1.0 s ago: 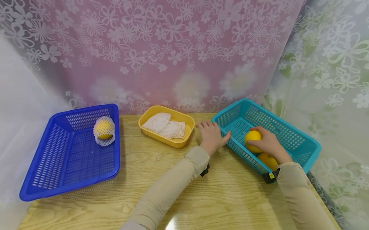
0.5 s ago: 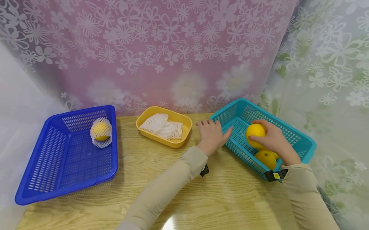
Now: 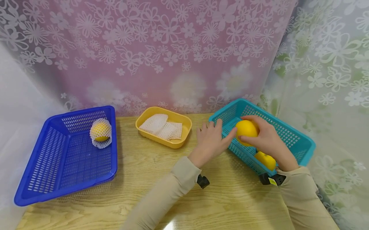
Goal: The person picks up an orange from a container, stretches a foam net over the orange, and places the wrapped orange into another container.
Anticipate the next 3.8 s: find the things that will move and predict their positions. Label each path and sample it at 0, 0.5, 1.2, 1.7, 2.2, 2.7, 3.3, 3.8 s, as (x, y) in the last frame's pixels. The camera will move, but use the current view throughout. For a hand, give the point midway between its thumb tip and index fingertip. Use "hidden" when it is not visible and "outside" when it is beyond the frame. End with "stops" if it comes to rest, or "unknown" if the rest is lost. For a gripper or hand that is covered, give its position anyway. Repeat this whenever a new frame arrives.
round yellow orange: (247, 132) (221, 133) (193, 144) (181, 160) (179, 176) stops
left hand: (232, 126) (223, 130) (200, 140) (189, 157) (187, 173) stops
right hand: (243, 127) (221, 131) (195, 144) (186, 159) (191, 167) (190, 157) (177, 129) (165, 126)

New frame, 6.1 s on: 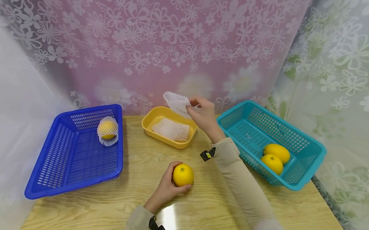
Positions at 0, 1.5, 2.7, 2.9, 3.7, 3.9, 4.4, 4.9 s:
white foam net sleeve: (178, 104) (182, 146) (182, 168) (181, 168) (184, 171) (185, 171) (184, 172) (181, 175)
left hand: (191, 174) (176, 150) (180, 156) (178, 158) (181, 163) (179, 162) (176, 160) (175, 162)
right hand: (191, 105) (196, 144) (183, 158) (186, 161) (197, 153) (197, 153) (195, 156) (194, 160)

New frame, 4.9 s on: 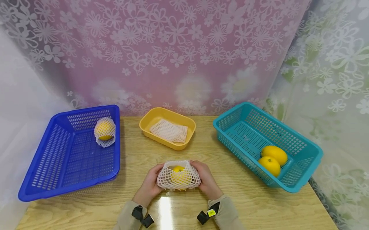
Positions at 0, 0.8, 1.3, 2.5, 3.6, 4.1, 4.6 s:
round yellow orange: (180, 177) (182, 175) (182, 175) (178, 169) (175, 166) (171, 163) (170, 164)
white foam net sleeve: (179, 176) (181, 177) (182, 177) (179, 174) (177, 168) (174, 168) (173, 169)
left hand: (173, 164) (176, 167) (171, 163) (184, 169) (180, 165) (175, 162) (172, 162)
right hand: (192, 162) (194, 164) (193, 164) (190, 162) (188, 163) (188, 165) (202, 162)

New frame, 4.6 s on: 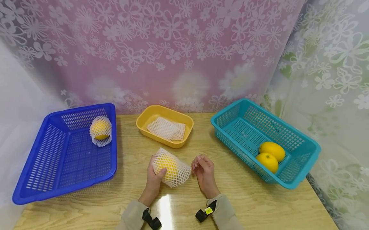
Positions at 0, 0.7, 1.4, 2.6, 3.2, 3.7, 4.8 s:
round yellow orange: (167, 167) (169, 172) (178, 162) (176, 162) (171, 166) (169, 170) (170, 165)
white foam net sleeve: (171, 168) (171, 176) (179, 164) (177, 165) (172, 167) (170, 172) (171, 166)
right hand: (200, 161) (181, 165) (191, 157) (192, 161) (186, 167) (185, 168) (186, 164)

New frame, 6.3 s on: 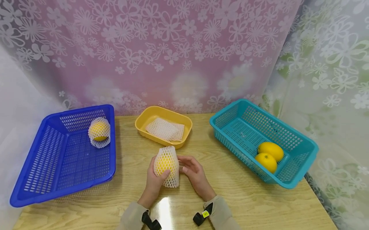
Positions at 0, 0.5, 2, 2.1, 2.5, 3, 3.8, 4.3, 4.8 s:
round yellow orange: (165, 165) (149, 154) hidden (63, 138) (69, 137) (74, 135) (70, 141) stops
white foam net sleeve: (167, 167) (152, 155) hidden (64, 138) (71, 139) (75, 138) (69, 143) stops
left hand: (171, 161) (153, 149) unknown
right hand: (186, 163) (178, 161) (117, 149) (117, 149) (117, 149) (117, 150) (126, 145) (159, 138) (205, 131)

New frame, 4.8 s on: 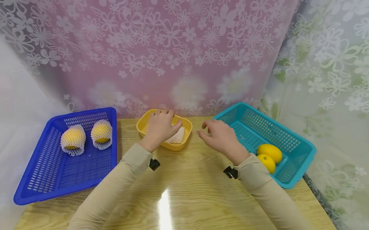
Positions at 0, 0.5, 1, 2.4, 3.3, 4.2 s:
oval yellow orange: (270, 153) (270, 153) (270, 153) (274, 143) (266, 136) (211, 148)
left hand: (181, 118) (207, 123) (221, 132) (225, 137) (227, 137) (212, 142)
right hand: (204, 132) (247, 133) (276, 145) (270, 138) (260, 132) (208, 148)

